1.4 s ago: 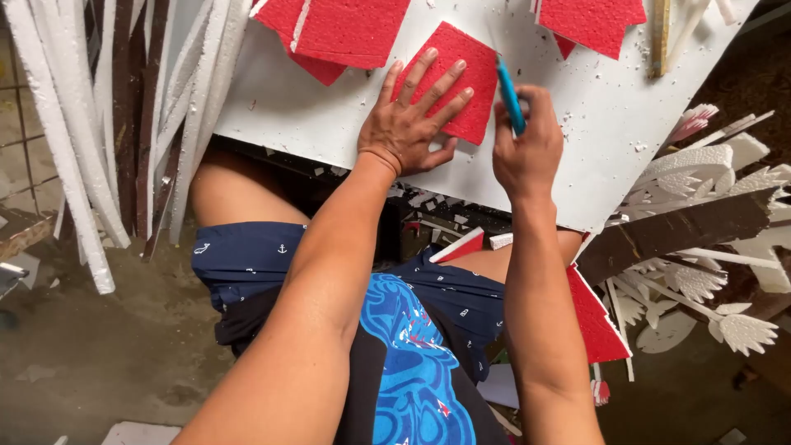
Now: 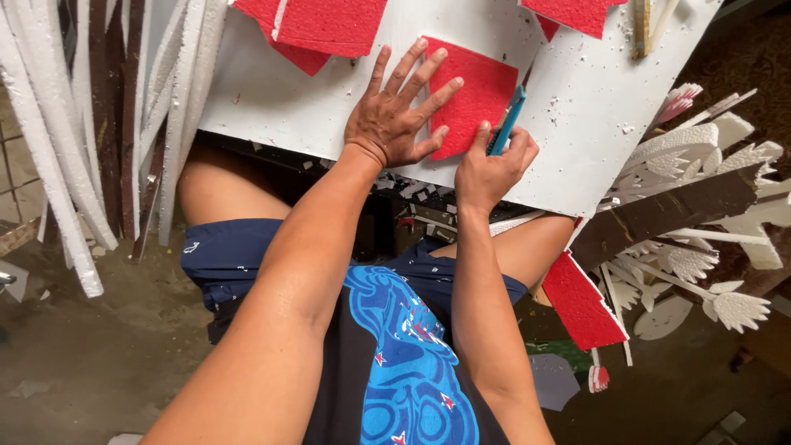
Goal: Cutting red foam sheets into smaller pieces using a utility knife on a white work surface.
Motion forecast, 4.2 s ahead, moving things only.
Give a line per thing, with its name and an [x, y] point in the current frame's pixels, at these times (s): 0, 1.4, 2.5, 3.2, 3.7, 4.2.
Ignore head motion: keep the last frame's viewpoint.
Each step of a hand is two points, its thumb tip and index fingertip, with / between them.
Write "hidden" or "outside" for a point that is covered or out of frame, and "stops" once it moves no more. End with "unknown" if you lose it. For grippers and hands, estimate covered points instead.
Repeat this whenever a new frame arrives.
blue utility knife: [509, 116] [497, 106] [492, 105] [494, 102] [494, 101] [490, 117]
red four-sided foam piece: [465, 96] [447, 61] stops
right hand: [489, 123]/[500, 131] [488, 131]/[512, 100] [486, 131]/[504, 97] [489, 129]/[507, 93] [489, 128]/[507, 92] [484, 144]/[499, 107]

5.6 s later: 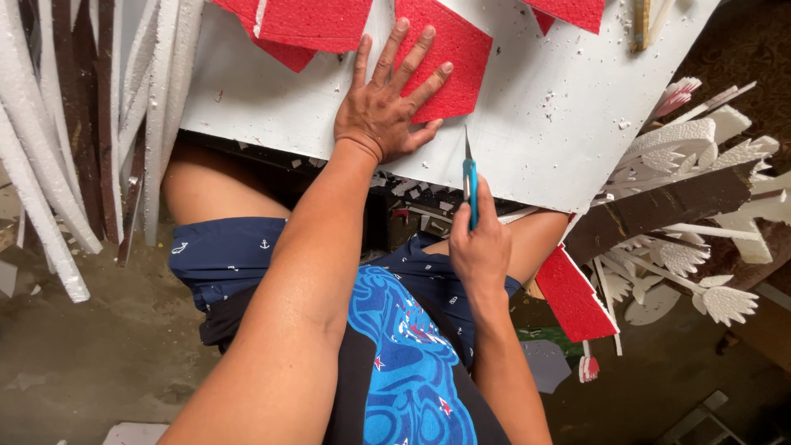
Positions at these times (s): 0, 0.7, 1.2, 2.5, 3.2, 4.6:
blue utility knife: [471, 182] [489, 89] [487, 90] [489, 83] [476, 137] [491, 83]
right hand: [467, 208]/[479, 175] [483, 115]/[505, 78] [481, 117]/[502, 79] [481, 113]/[504, 69] [469, 166]/[489, 126] [485, 110]/[507, 70]

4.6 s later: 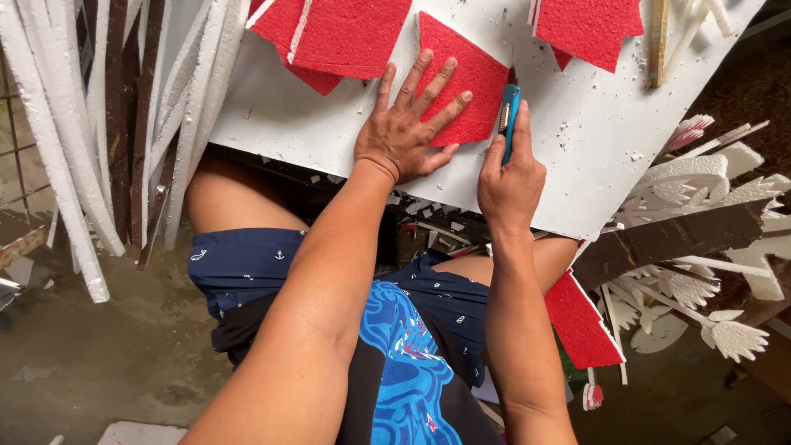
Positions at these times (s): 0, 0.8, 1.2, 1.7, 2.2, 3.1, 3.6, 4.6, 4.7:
blue utility knife: [508, 114] [499, 132] [487, 167] [496, 207] [505, 118] [499, 127] [511, 201] [517, 154] [513, 133]
red four-sided foam piece: [460, 82] [460, 82] [460, 82] [460, 82] [460, 82] [460, 82] [460, 82] [468, 108] [470, 106]
left hand: [458, 146]/[474, 90] [459, 146]/[473, 89] [458, 145]/[473, 88] [457, 145]/[473, 88] [457, 145]/[473, 88] [459, 145]/[473, 87] [455, 144]/[471, 88] [444, 157]/[457, 118] [443, 159]/[459, 117]
right hand: [501, 138]/[525, 102] [489, 160]/[515, 122] [479, 192]/[502, 155] [487, 232]/[507, 200] [498, 143]/[522, 109] [490, 154]/[514, 116] [496, 221]/[505, 236] [487, 160]/[505, 166] [477, 146]/[505, 146]

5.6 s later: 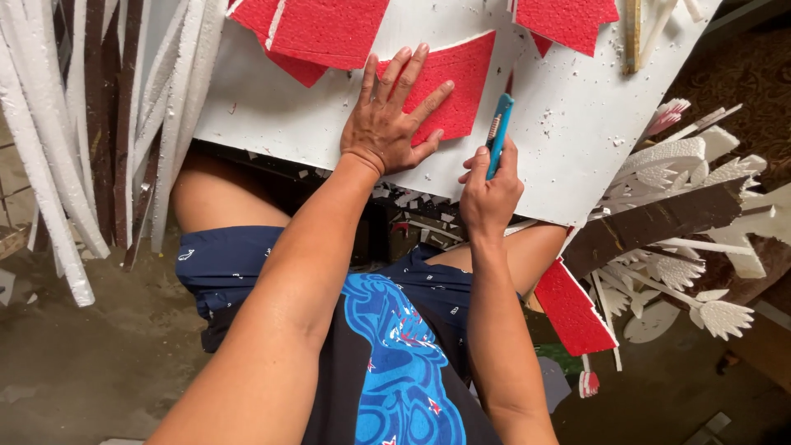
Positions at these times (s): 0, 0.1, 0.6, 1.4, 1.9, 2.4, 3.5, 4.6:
blue utility knife: [499, 125] [497, 124] [484, 99] [484, 96] [489, 93] [484, 103] [475, 136] [465, 186]
right hand: [485, 149]/[493, 132] [482, 148]/[506, 120] [475, 125]/[501, 90] [477, 121]/[501, 85] [482, 122]/[507, 80] [478, 132]/[500, 91] [467, 165]/[487, 126] [459, 213]/[477, 176]

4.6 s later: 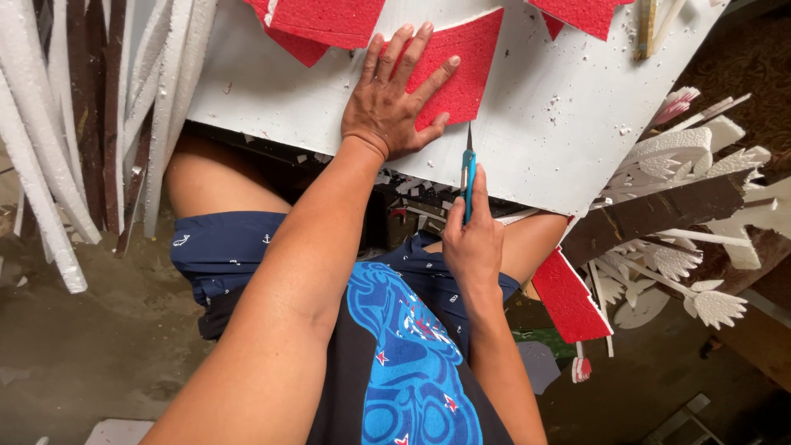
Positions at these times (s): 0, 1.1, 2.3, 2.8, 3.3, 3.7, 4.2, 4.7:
blue utility knife: [468, 176] [498, 70] [473, 146] [469, 170] [502, 87] [497, 72] [495, 69] [480, 122]
right hand: [461, 202]/[481, 165] [491, 97]/[514, 57] [465, 174]/[487, 135] [462, 199]/[482, 162] [493, 114]/[517, 72] [491, 100]/[514, 60] [486, 98]/[511, 56] [471, 151]/[493, 111]

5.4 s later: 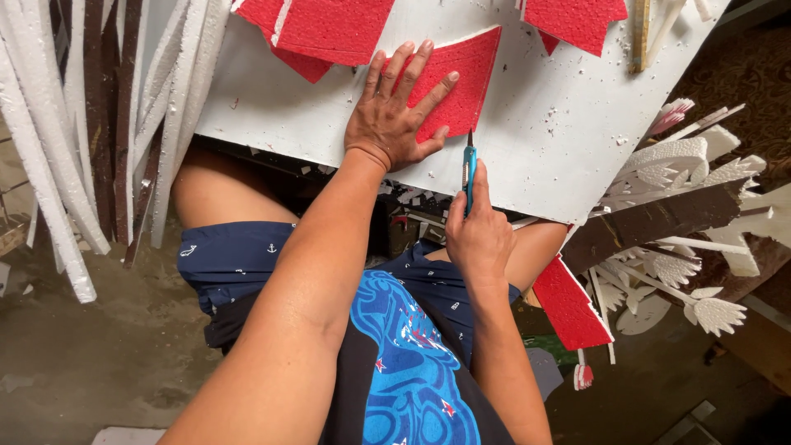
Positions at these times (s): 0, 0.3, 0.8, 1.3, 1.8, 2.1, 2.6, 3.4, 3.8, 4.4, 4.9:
blue utility knife: [470, 172] [469, 176] [496, 176] [495, 92] [494, 90] [478, 157] [508, 183] [467, 231] [497, 85] [506, 147] [505, 129]
red four-sided foam piece: [442, 84] [442, 84] [442, 84] [442, 84] [442, 84] [442, 84] [442, 84] [442, 84] [442, 113] [454, 118] [448, 93]
thin red and white foam strip: hidden hidden [489, 79] [489, 79] [489, 79] [489, 79] [489, 79] [424, 261] hidden hidden hidden
right hand: [461, 197]/[482, 160] [461, 201]/[482, 164] [487, 200]/[511, 165] [489, 118]/[511, 79] [487, 115]/[509, 77] [471, 182]/[490, 143] [488, 198]/[497, 213] [447, 242]/[462, 256] [488, 116]/[495, 69] [471, 153]/[492, 167] [470, 136]/[486, 136]

